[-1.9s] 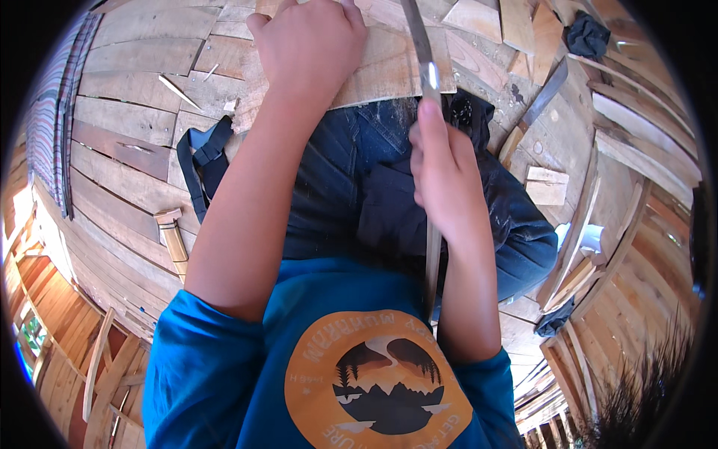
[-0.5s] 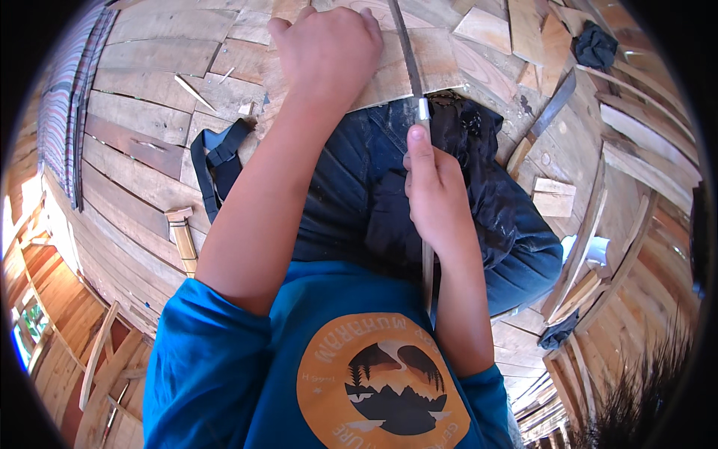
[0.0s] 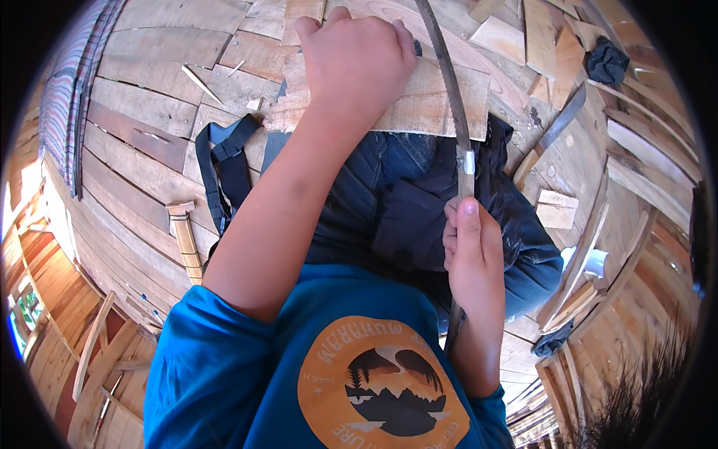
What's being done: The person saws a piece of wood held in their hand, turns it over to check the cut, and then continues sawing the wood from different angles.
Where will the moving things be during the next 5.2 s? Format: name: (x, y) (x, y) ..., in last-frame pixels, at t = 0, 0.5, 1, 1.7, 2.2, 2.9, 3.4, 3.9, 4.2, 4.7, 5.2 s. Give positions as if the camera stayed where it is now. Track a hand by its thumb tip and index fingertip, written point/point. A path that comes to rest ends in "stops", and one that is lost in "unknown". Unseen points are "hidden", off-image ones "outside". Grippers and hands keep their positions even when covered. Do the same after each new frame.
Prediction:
short wooden board with a jagged end: (384, 94) (381, 91) (382, 87) (385, 86) (388, 94) (388, 98) (412, 139) (399, 154) (438, 118) (413, 89) (411, 83)
long-handled hand saw: (466, 162) (495, 157) (457, 151) (484, 154) (514, 105) (478, 65) (547, 95) (528, 111) (544, 102) (530, 90) (556, 175)
left hand: (397, 26)/(374, 44) (394, 27)/(370, 43) (395, 26)/(369, 46) (390, 29)/(363, 51) (396, 40)/(371, 53) (404, 192)/(396, 172) (355, 221)/(335, 222) (348, 256)/(329, 255) (429, 119)/(404, 88) (435, 52)/(398, 46) (434, 41)/(395, 52)
right hand: (469, 195)/(443, 219) (499, 179)/(465, 220) (461, 170)/(441, 209) (479, 174)/(457, 212) (480, 132)/(487, 149) (439, 125)/(450, 107) (485, 168)/(492, 136) (473, 176)/(485, 162) (497, 139)/(513, 143) (486, 126)/(498, 131) (537, 195)/(514, 204)

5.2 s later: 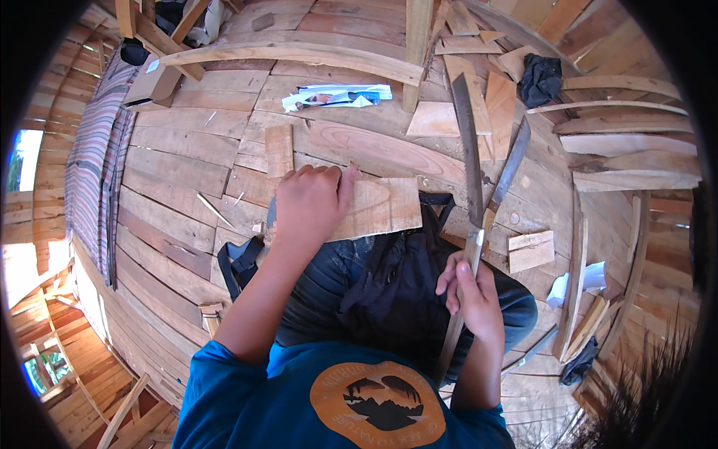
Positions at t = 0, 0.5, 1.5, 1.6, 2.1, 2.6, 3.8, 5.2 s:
short wooden board with a jagged end: (346, 209) (349, 207) (376, 312) (375, 310) (332, 282) (342, 252) (335, 249) (329, 225)
long-handled hand saw: (476, 237) (421, 264) (496, 303) (493, 309) (526, 338) (518, 325) (537, 285) (402, 285)
dark cloth bag with handles: (398, 283) (398, 283) (424, 278) (423, 276) (431, 307) (418, 296) (427, 283) (394, 277)
left hand: (353, 173)/(332, 188) (345, 169)/(331, 187) (382, 325)/(357, 285) (379, 324)/(356, 284) (329, 296)/(298, 261) (348, 263)/(307, 232) (342, 255)/(311, 225) (327, 201)/(312, 200)
right hand: (459, 260)/(446, 272) (421, 279)/(404, 286) (464, 324)/(479, 328) (460, 330)/(476, 335) (486, 360)/(503, 364) (489, 329)/(497, 339) (516, 291)/(515, 304) (407, 292)/(403, 319)

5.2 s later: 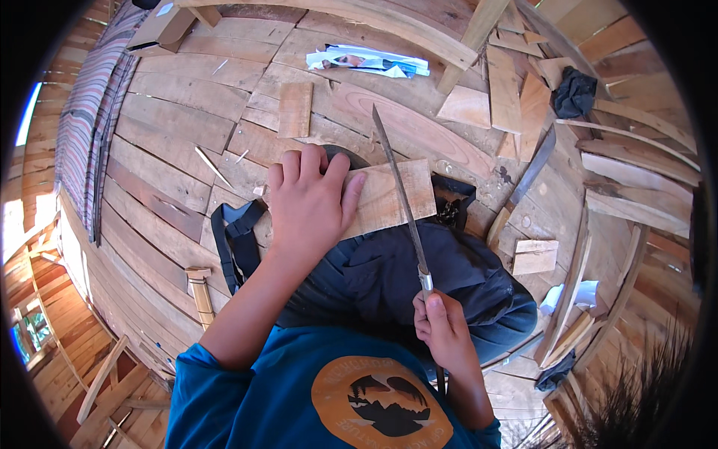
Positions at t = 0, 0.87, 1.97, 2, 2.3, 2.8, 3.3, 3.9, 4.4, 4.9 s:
long-handled hand saw: (425, 281) (423, 283) (410, 222) (410, 215) (418, 262) (400, 232) (386, 180) (429, 269) (424, 246) (411, 213)
left hand: (355, 175)/(336, 171) (356, 174)/(342, 169) (361, 171)/(346, 167) (359, 170)/(344, 167) (364, 170)/(349, 167) (361, 167)/(347, 163) (357, 171)/(343, 166) (369, 170)/(355, 164) (366, 167)/(351, 162) (362, 167)/(348, 164)
right hand: (432, 290)/(420, 316) (425, 285)/(418, 312) (418, 237)/(413, 270) (415, 227)/(412, 260) (421, 272)/(414, 302) (411, 240)/(408, 274) (388, 191)/(388, 231) (424, 267)/(417, 302) (428, 254)/(419, 293) (415, 218)/(409, 259)

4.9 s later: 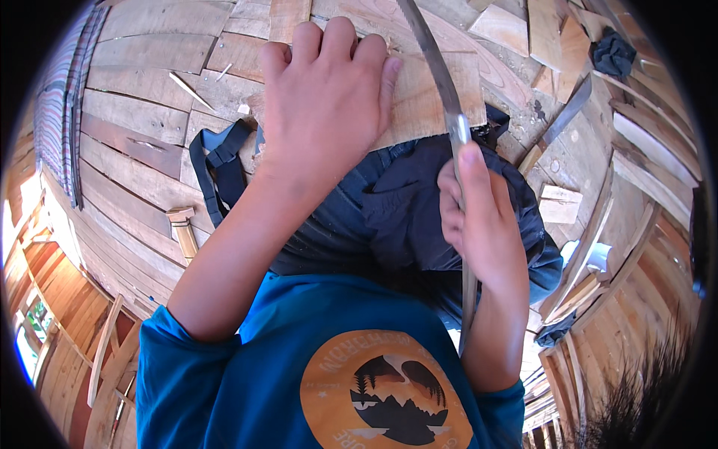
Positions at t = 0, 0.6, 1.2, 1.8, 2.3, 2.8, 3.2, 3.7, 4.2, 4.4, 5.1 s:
short wooden board with a jagged end: (376, 103) (377, 106) (375, 102) (377, 117) (379, 122) (376, 116) (376, 115) (376, 113) (377, 115) (374, 113) (380, 115)
long-handled hand saw: (459, 129) (504, 160) (463, 137) (458, 129) (466, 140) (456, 111) (450, 95) (458, 122) (477, 149) (464, 137) (484, 176)
left hand: (390, 62)/(367, 57) (395, 63)/(369, 62) (397, 65)/(371, 64) (399, 73)/(371, 65) (411, 82)/(375, 75) (408, 70)/(369, 63) (405, 70)/(367, 62) (405, 69)/(369, 60) (401, 69)/(369, 66) (409, 68)/(370, 58) (412, 70)/(375, 59)
right hand: (467, 136)/(449, 191) (512, 172)/(488, 236) (472, 143)/(454, 202) (466, 141)/(450, 196) (474, 155)/(447, 204) (470, 134)/(448, 188) (465, 112)/(445, 169) (466, 134)/(447, 188) (487, 163)/(457, 218) (471, 147)/(445, 201) (497, 187)/(461, 235)

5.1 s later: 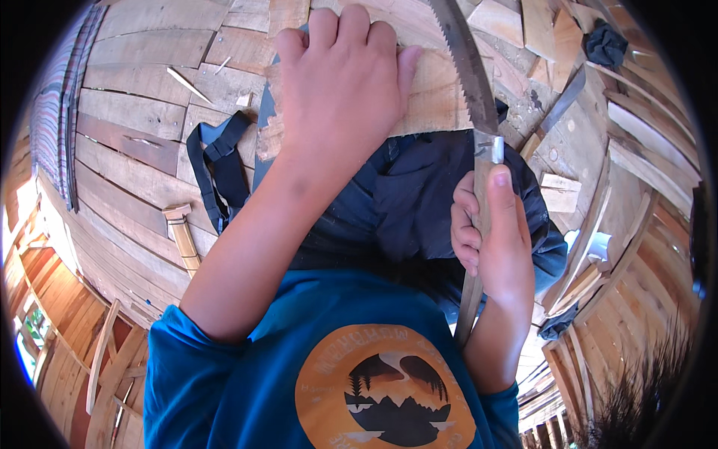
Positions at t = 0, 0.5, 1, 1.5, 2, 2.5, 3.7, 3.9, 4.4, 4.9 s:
long-handled hand saw: (489, 148) (463, 135) (457, 100) (463, 98) (456, 97) (473, 142) (472, 181) (457, 110) (487, 187) (483, 207)
right hand: (503, 156)/(469, 211) (474, 138)/(448, 191) (464, 109)/(446, 165) (474, 106)/(453, 165) (465, 103)/(443, 157) (482, 150)/(457, 203) (479, 192)/(455, 242) (465, 117)/(448, 173) (500, 196)/(467, 238) (488, 218)/(462, 260)

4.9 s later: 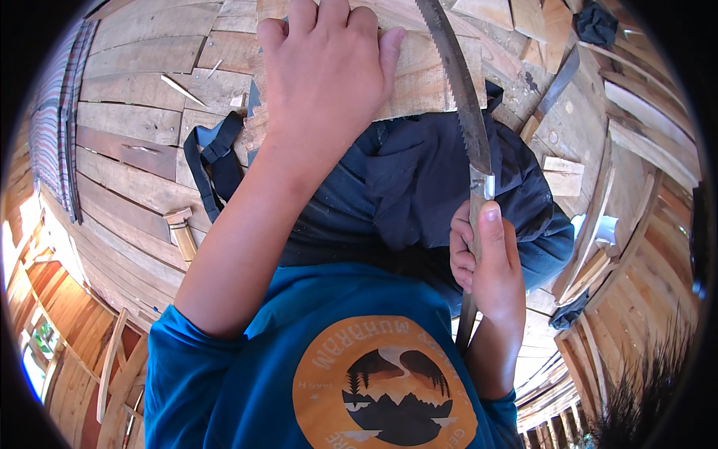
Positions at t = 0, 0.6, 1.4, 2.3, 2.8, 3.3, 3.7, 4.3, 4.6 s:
long-handled hand saw: (482, 185) (478, 199) (480, 214) (474, 212) (438, 27) (490, 207) (483, 216) (479, 219) (459, 218)
right hand: (488, 195)/(464, 243) (484, 209)/(458, 255) (496, 230)/(460, 262) (481, 221)/(448, 262) (447, 34)/(434, 102) (500, 215)/(471, 264) (495, 225)/(469, 271) (485, 230)/(464, 275) (473, 228)/(446, 268)

